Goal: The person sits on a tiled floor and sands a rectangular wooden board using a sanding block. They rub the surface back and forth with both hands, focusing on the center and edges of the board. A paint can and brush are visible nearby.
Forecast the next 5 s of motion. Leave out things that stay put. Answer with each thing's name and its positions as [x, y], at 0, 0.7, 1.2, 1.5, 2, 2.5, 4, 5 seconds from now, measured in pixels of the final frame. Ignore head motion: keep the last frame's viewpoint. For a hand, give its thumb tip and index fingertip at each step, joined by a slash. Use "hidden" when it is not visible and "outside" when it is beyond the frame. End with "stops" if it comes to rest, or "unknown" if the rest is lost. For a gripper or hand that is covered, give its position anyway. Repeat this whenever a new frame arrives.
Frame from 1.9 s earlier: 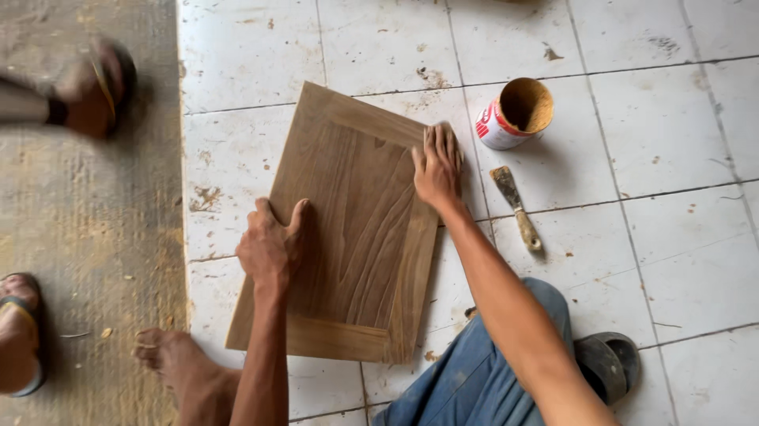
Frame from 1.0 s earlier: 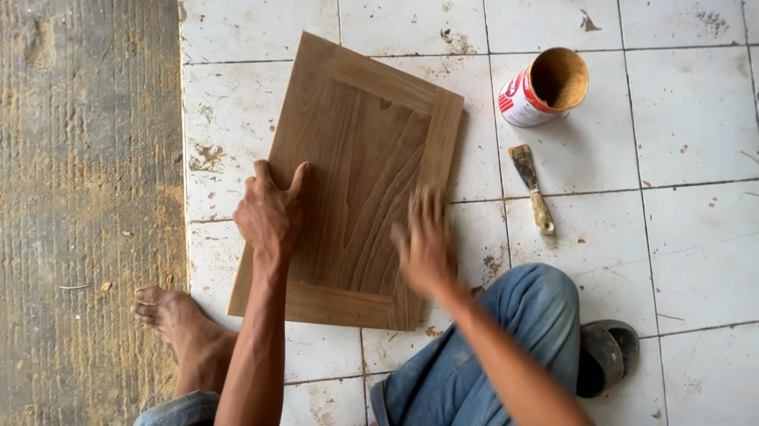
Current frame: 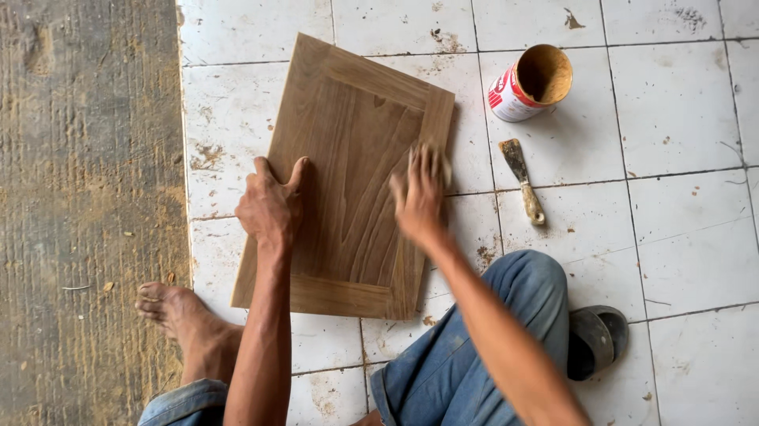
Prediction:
wooden panel board: [347, 183] [350, 179] [348, 183] [345, 182] [342, 177] [343, 178] [319, 172] [320, 171]
sanding block: [434, 163] [409, 249] [417, 200] [394, 296] [404, 264] [420, 184] [376, 236] [382, 242]
left hand: [305, 169]/[268, 179] [304, 168]/[267, 178] [303, 165]/[269, 177] [299, 162]/[264, 181] [296, 164]/[263, 178] [295, 165]/[259, 179] [277, 152]/[243, 164] [278, 148]/[242, 157]
right hand: [390, 187]/[410, 157] [381, 283]/[394, 243] [387, 232]/[398, 202] [364, 328]/[384, 282] [372, 304]/[388, 260] [382, 213]/[403, 180] [351, 263]/[359, 224] [347, 282]/[367, 233]

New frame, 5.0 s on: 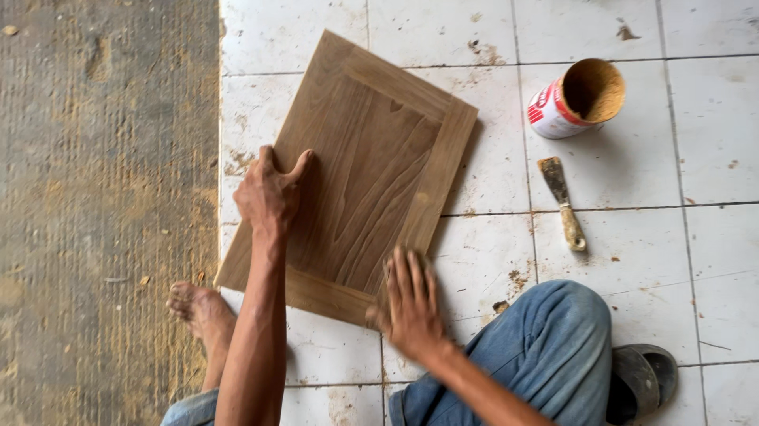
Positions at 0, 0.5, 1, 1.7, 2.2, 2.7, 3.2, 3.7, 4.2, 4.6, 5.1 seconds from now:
sanding block: [408, 264] [403, 279] [426, 213] [427, 221] [419, 254] [417, 238] [420, 215] [432, 208] [455, 184] [442, 200] [434, 185]
right hand: [369, 302]/[393, 254] [368, 318]/[387, 269] [378, 251]/[409, 214] [389, 266]/[413, 230] [376, 293]/[400, 247] [374, 276]/[399, 235] [382, 266]/[399, 227] [385, 243]/[406, 204] [413, 219]/[437, 191] [406, 233]/[422, 202] [400, 229]/[406, 192]

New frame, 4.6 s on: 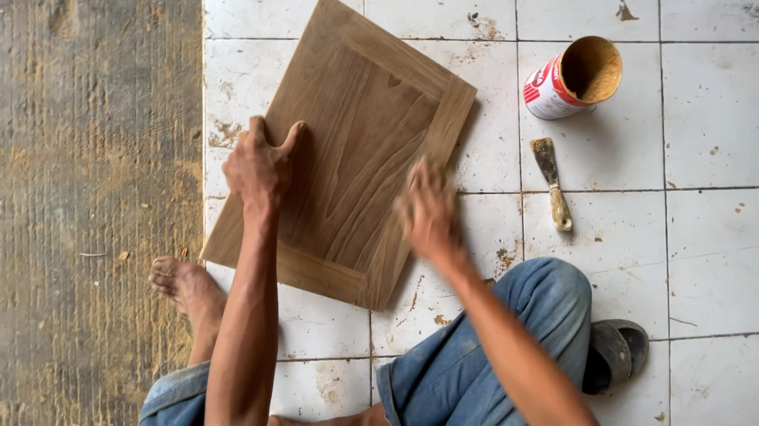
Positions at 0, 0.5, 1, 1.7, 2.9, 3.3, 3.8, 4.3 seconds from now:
sanding block: [432, 174] [424, 158] [436, 138] [457, 72] [419, 182] [436, 152] [407, 211] [393, 243]
right hand: [395, 208]/[411, 176] [389, 204]/[395, 165] [404, 177]/[421, 136] [415, 100]/[439, 65] [396, 202]/[408, 163] [412, 192]/[417, 159] [379, 249]/[392, 209] [376, 281]/[379, 242]

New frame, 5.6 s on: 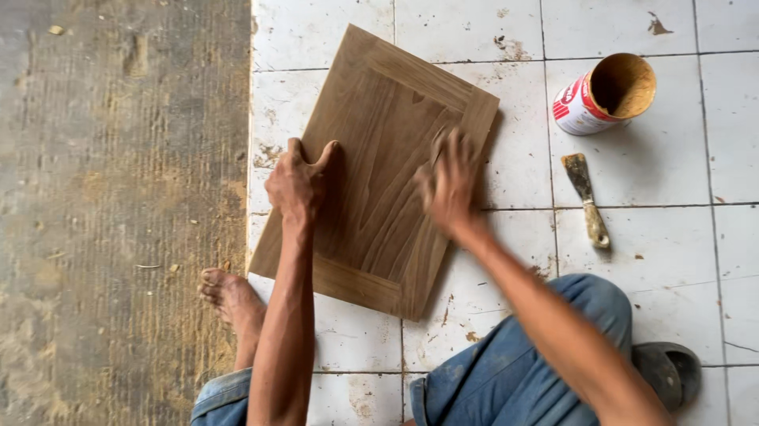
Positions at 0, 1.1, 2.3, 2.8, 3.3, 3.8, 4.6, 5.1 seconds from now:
sanding block: [447, 146] [443, 213] [402, 268] [446, 201] [459, 167] [467, 149] [455, 166] [437, 214]
right hand: [418, 177]/[438, 139] [414, 247]/[435, 207] [384, 307]/[397, 259] [424, 232]/[439, 191] [429, 202]/[451, 166] [434, 180]/[455, 146] [431, 199]/[440, 157] [423, 249]/[436, 205]

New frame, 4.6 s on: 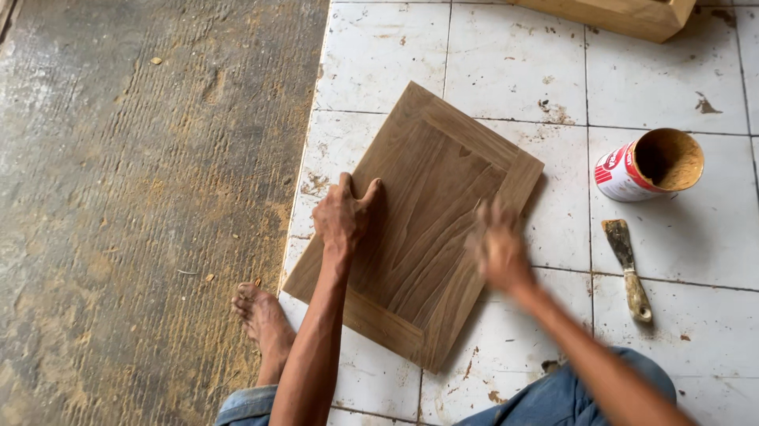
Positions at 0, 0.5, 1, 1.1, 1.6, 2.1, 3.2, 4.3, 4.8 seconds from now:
sanding block: [492, 214] [471, 259] [463, 275] [484, 233] [469, 272] [471, 279] [537, 155] [493, 240] [455, 295]
right hand: [466, 243]/[478, 204] [455, 292]/[470, 249] [443, 311]/[464, 266] [459, 264]/[481, 229] [435, 309]/[452, 263] [446, 307]/[462, 268] [495, 166]/[523, 145] [483, 291]/[459, 251] [446, 335]/[443, 299]

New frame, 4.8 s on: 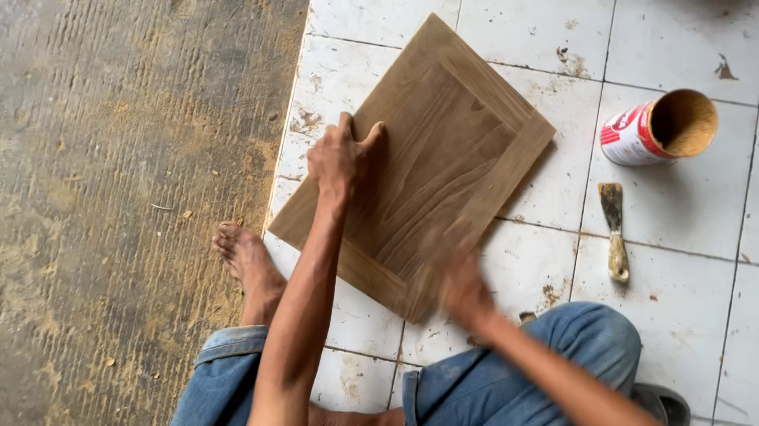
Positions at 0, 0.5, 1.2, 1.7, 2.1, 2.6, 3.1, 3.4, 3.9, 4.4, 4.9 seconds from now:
wooden panel board: [413, 167] [419, 176] [422, 181] [415, 183] [409, 178] [413, 175] [415, 170] [414, 167] [414, 171] [407, 180] [425, 188]
sanding block: [448, 251] [418, 303] [444, 287] [554, 120] [546, 117] [498, 184] [506, 166] [509, 148] [504, 174] [377, 413] [431, 335]
left hand: [387, 138]/[354, 142] [388, 135]/[351, 138] [388, 137]/[358, 139] [386, 135]/[355, 142] [384, 136]/[354, 143] [384, 135]/[354, 140] [383, 134]/[352, 140] [381, 132]/[352, 141] [379, 131]/[350, 139] [383, 129]/[348, 132] [421, 128]/[404, 84]
right hand: [435, 289]/[436, 254] [434, 332]/[408, 310] [461, 310]/[442, 298] [524, 159]/[531, 130] [535, 145]/[538, 115] [478, 234]/[468, 212] [492, 208]/[490, 175] [499, 192]/[491, 177] [500, 187]/[496, 157] [406, 416]/[369, 407] [454, 357]/[439, 356]

